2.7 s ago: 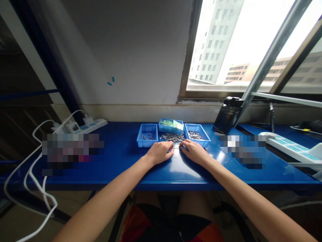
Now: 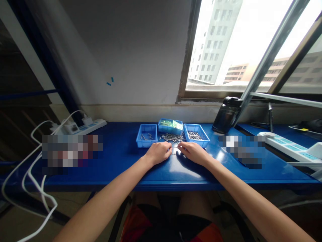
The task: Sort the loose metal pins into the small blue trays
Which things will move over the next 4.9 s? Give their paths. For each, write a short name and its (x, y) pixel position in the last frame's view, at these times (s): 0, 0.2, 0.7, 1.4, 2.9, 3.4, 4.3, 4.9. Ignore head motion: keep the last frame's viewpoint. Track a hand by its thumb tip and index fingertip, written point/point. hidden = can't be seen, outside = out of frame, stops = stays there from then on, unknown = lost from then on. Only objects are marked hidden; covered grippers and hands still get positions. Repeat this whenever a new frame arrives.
left hand: (172, 149)/(170, 150) (172, 148)/(170, 151) (172, 148)/(170, 149) (175, 151)/(177, 150) (173, 149)/(173, 147) (175, 153)/(176, 151) (173, 150)/(171, 150) (171, 149)/(170, 150)

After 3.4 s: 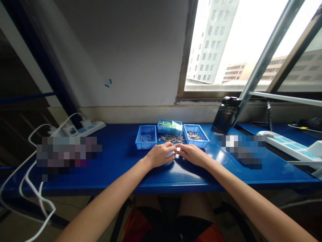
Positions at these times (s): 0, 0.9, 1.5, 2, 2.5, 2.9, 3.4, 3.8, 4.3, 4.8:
left hand: (175, 154)/(176, 152) (172, 150)/(170, 151) (170, 149)/(169, 151) (171, 149)/(170, 149) (172, 147)/(168, 150) (172, 148)/(170, 149) (174, 148)/(174, 146) (174, 152)/(176, 151) (173, 153)/(173, 152) (172, 151)/(172, 151)
right hand: (177, 151)/(175, 149) (179, 148)/(177, 150) (180, 150)/(179, 151) (181, 150)/(179, 151) (180, 148)/(179, 149) (180, 148)/(181, 152) (179, 149)/(179, 154) (177, 151)/(177, 153) (183, 155)/(185, 153) (183, 155)/(185, 152)

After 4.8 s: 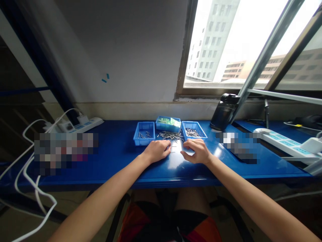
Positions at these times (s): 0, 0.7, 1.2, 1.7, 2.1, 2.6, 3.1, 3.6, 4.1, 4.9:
right hand: (181, 151)/(182, 149) (177, 148)/(176, 149) (176, 149)/(176, 149) (177, 146)/(177, 148) (176, 146)/(177, 149) (176, 147)/(178, 152) (177, 144)/(178, 146) (178, 147)/(174, 147) (178, 146)/(178, 149) (176, 148)/(176, 151)

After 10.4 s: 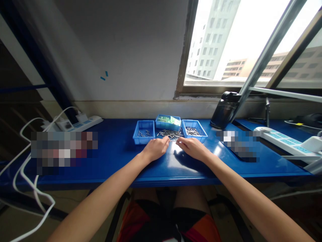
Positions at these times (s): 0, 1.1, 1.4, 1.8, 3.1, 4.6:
right hand: (178, 143)/(177, 145) (186, 136)/(188, 133) (186, 141)/(189, 143) (185, 141)/(188, 143) (177, 146)/(177, 148) (179, 143)/(178, 145)

